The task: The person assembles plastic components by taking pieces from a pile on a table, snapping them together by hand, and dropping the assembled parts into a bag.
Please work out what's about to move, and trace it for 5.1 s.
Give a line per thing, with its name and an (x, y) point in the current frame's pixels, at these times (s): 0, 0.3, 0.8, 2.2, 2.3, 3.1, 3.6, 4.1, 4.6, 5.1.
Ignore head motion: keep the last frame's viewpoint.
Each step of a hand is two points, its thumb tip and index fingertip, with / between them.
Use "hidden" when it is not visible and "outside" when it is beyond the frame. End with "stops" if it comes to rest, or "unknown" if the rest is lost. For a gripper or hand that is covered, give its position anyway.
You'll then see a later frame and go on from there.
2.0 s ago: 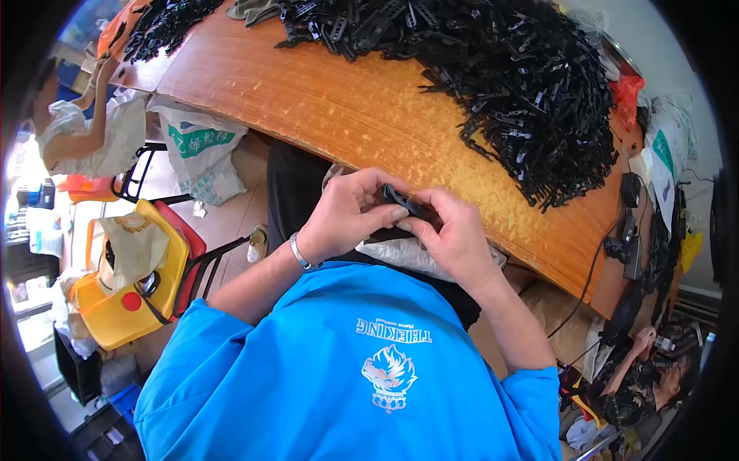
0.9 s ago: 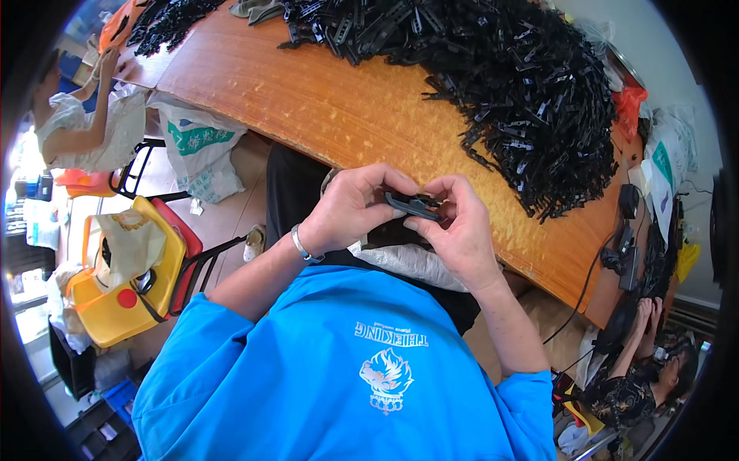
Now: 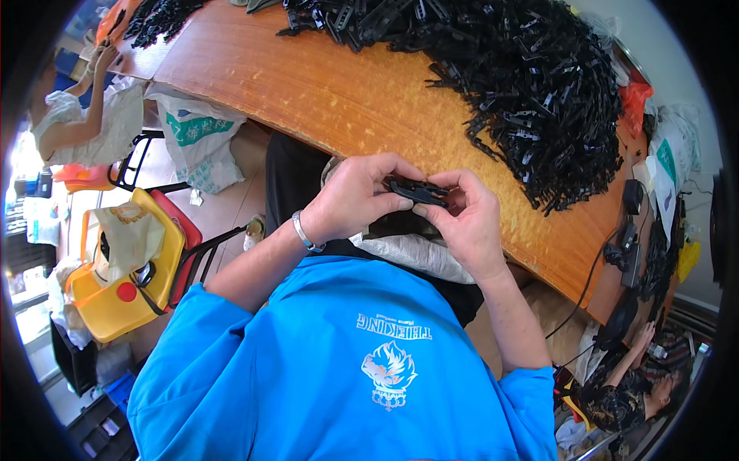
black plastic clip assembly: (416, 190) (414, 192) (414, 178) (433, 151) (433, 151) (434, 149) (428, 166) hidden hidden hidden
narrow black plastic lever: hidden hidden hidden hidden hidden hidden hidden (479, 146) (448, 129) (424, 128)
left hand: (400, 201)/(414, 176) (402, 203)/(413, 182) (404, 189)/(412, 168) (427, 134)/(421, 131) (426, 134)/(420, 131) (422, 143)/(412, 138) (420, 173)/(422, 160) (402, 209)/(406, 197) (434, 67)/(452, 57) (412, 75)/(422, 67)
right hand: (418, 206)/(430, 184) (416, 208)/(428, 187) (421, 192)/(428, 175) (441, 148)/(449, 156) (441, 148)/(449, 157) (440, 149)/(453, 159) (435, 174)/(442, 168) (483, 153)/(488, 147) (451, 134)/(456, 128) (426, 134)/(432, 128)

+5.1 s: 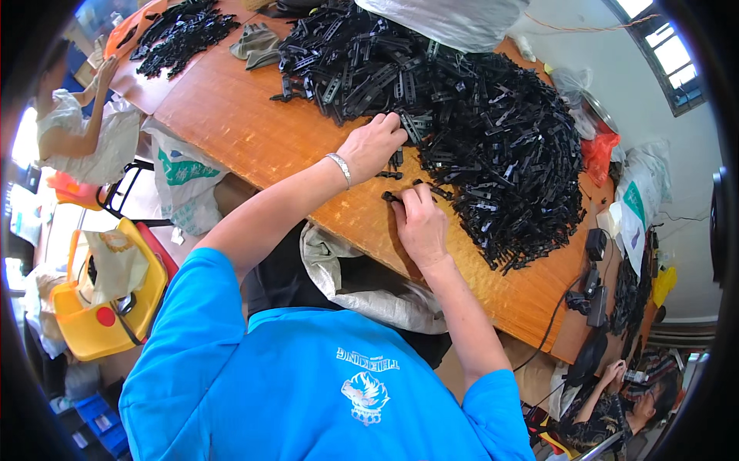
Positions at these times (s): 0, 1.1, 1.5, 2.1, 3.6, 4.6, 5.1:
narrow black plastic lever: (394, 198) (375, 193) (375, 193) (375, 193) (381, 213) stops
black perforated plastic plate: (406, 127) (382, 156) (386, 176) (387, 175) (359, 160) (387, 203) (387, 206)
left hand: (387, 147)/(397, 140) (367, 154)/(363, 151) (370, 177)/(366, 176) (369, 177)/(362, 174) (344, 166)/(342, 157) (380, 189)/(373, 189) (377, 193)/(370, 191)
right hand: (396, 203)/(402, 198) (392, 167)/(404, 154) (390, 186)/(393, 190) (390, 186)/(397, 189) (380, 219)/(386, 215) (398, 204)/(399, 206) (396, 207)/(402, 211)

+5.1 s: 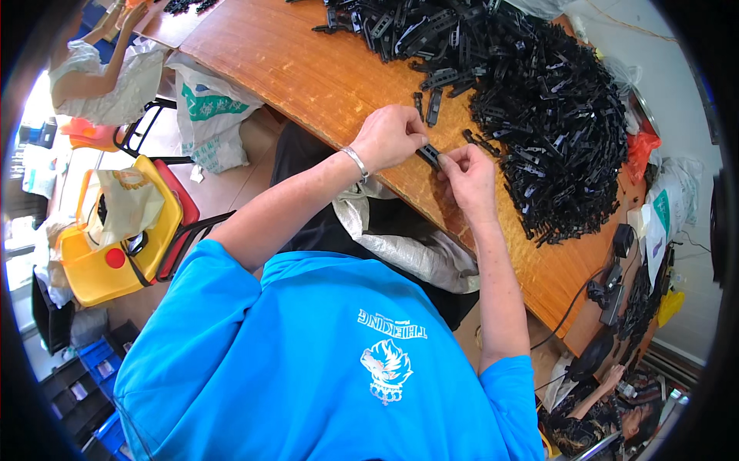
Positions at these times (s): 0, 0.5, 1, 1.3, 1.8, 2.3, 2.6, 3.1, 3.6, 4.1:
narrow black plastic lever: (428, 159) (407, 199) hidden hidden hidden hidden hidden hidden hidden hidden
black perforated plastic plate: (431, 154) (405, 196) hidden hidden hidden hidden hidden hidden hidden hidden
narrow black plastic lever: (471, 138) (471, 138) (472, 143) (448, 153) (439, 161) (437, 163) stops
black perforated plastic plate: (434, 107) (434, 107) (434, 107) (434, 115) (451, 138) (440, 157) (440, 157) (442, 159) stops
left hand: (421, 138)/(414, 136) (404, 156)/(400, 153) (414, 108)/(426, 104) (427, 103)/(439, 101) (453, 132)/(451, 126) (433, 142)/(425, 137) stops
right hand: (439, 156)/(445, 162) (424, 201)/(431, 201) (473, 150)/(480, 145) (449, 162)/(458, 159) (469, 144)/(474, 133) (451, 156)/(453, 166) (448, 159)/(452, 170) (451, 160)/(454, 168) stops

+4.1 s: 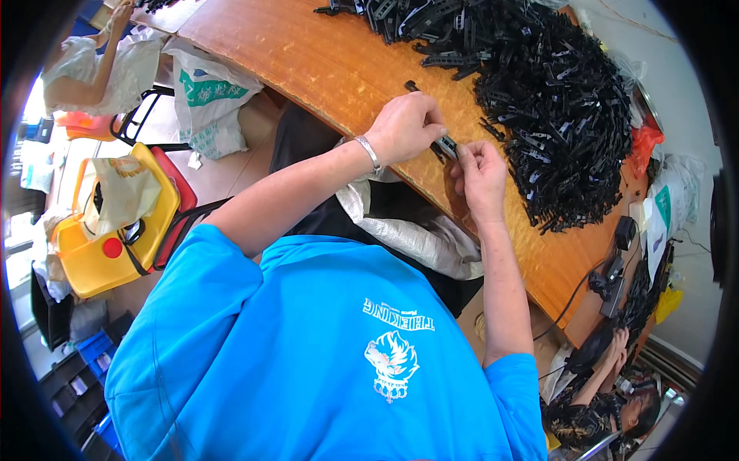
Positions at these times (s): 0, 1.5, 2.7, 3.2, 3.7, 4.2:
narrow black plastic lever: (412, 88) (420, 95) (428, 130) (429, 132) (425, 131) hidden
left hand: (439, 129)/(430, 125) (409, 93)/(412, 81) (426, 111)/(420, 103) (421, 114)/(409, 111) (416, 116)/(406, 113) (423, 110)/(414, 105)
right hand: (458, 145)/(460, 153) (409, 208)/(416, 204) (454, 120)/(451, 122) (445, 126)/(446, 131) (439, 128)/(443, 133) (425, 206)/(429, 205)

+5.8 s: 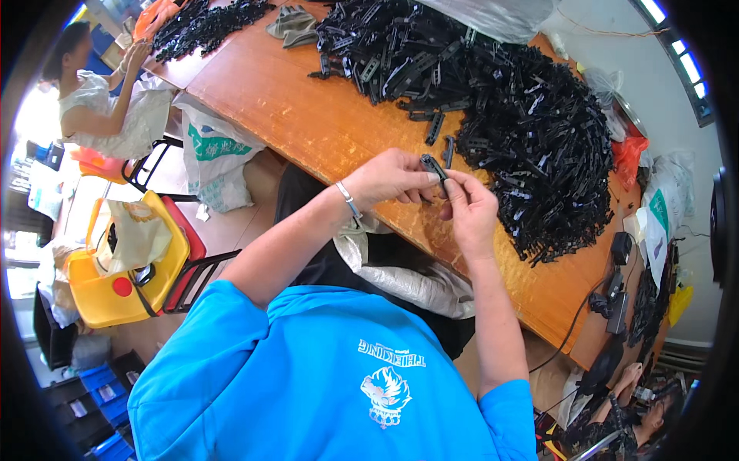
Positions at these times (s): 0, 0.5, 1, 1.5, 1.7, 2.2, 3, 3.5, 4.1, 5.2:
narrow black plastic lever: (417, 193) (418, 195) (417, 195) (412, 197) (419, 213) hidden hidden hidden hidden hidden
black perforated plastic plate: (435, 169) (421, 189) (418, 190) (414, 193) (419, 210) hidden hidden hidden hidden hidden
black perforated plastic plate: (448, 151) (448, 151) (448, 151) (448, 151) (448, 151) (448, 151) (446, 160) (442, 178) (442, 200) (414, 240)
narrow black plastic lever: hidden hidden hidden hidden hidden hidden (458, 188) (437, 204) (439, 205) (413, 243)
left hand: (436, 182)/(430, 187) (409, 181)/(399, 178) (408, 181)/(397, 177) (408, 198)/(403, 183) (409, 217)/(411, 204) (379, 256)/(383, 237) (436, 152)/(450, 148) (432, 180)/(435, 171) (436, 189)/(429, 187) (399, 229)/(394, 226)
right hand: (445, 180)/(442, 176) (428, 186)/(437, 194) (424, 189)/(441, 193) (427, 198)/(443, 201) (428, 215)/(441, 212) (458, 202)/(465, 199) (464, 203)/(466, 197) (448, 200)/(459, 188) (454, 199)/(455, 203) (447, 225)/(450, 227)

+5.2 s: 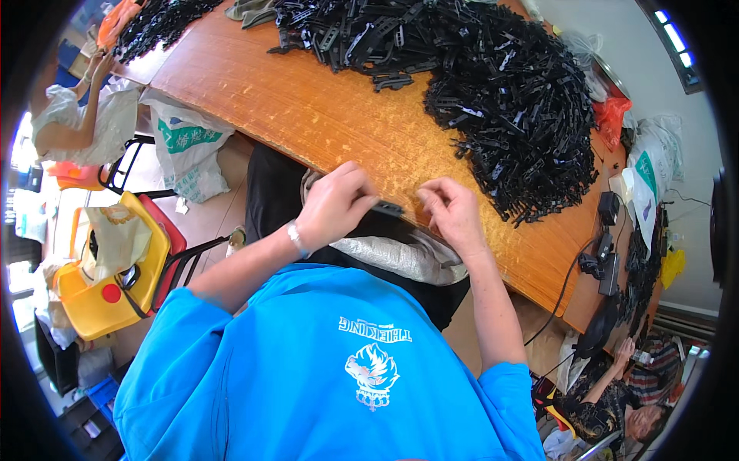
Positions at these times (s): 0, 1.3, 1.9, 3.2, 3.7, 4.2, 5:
black perforated plastic plate: hidden (386, 111) (402, 169) (408, 180) (413, 179) stops
left hand: (372, 198)/(366, 195) (371, 112)/(367, 106) (383, 170)/(382, 159) (386, 173)/(384, 170) (391, 176)/(390, 174) (393, 183)/(391, 172) (398, 161)/(394, 156)
right hand: (423, 191)/(426, 192) (397, 177)/(396, 169) (418, 157)/(415, 159) (415, 173)/(425, 180) (420, 171)/(429, 177) stops

